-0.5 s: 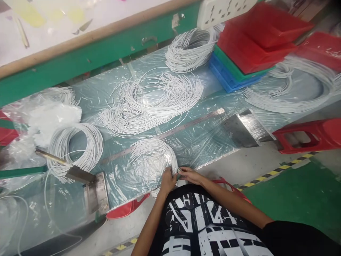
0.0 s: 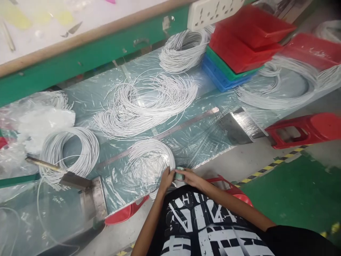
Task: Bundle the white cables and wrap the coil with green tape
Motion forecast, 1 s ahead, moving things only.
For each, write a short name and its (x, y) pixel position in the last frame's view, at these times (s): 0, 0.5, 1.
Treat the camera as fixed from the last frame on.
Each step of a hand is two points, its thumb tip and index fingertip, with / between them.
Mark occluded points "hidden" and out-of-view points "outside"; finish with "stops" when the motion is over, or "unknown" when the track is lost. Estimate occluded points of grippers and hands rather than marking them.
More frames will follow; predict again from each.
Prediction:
small coil of white cables: (156, 151) (157, 151) (148, 152)
green tape roll: (180, 175) (182, 184) (191, 174)
left hand: (174, 168)/(175, 170) (173, 163)/(172, 168) (166, 173)/(163, 179)
right hand: (176, 168)/(176, 170) (174, 183)/(176, 180) (188, 170)/(188, 166)

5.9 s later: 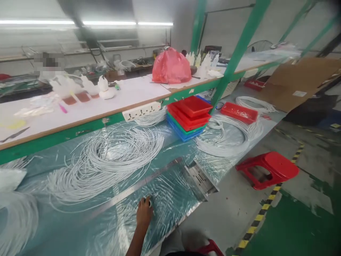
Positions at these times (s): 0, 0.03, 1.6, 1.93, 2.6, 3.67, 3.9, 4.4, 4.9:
green tape roll: (149, 203) (149, 202) (167, 145) stops
single white cable: hidden hidden hidden hidden hidden (144, 242) (143, 230) (143, 228) (137, 225)

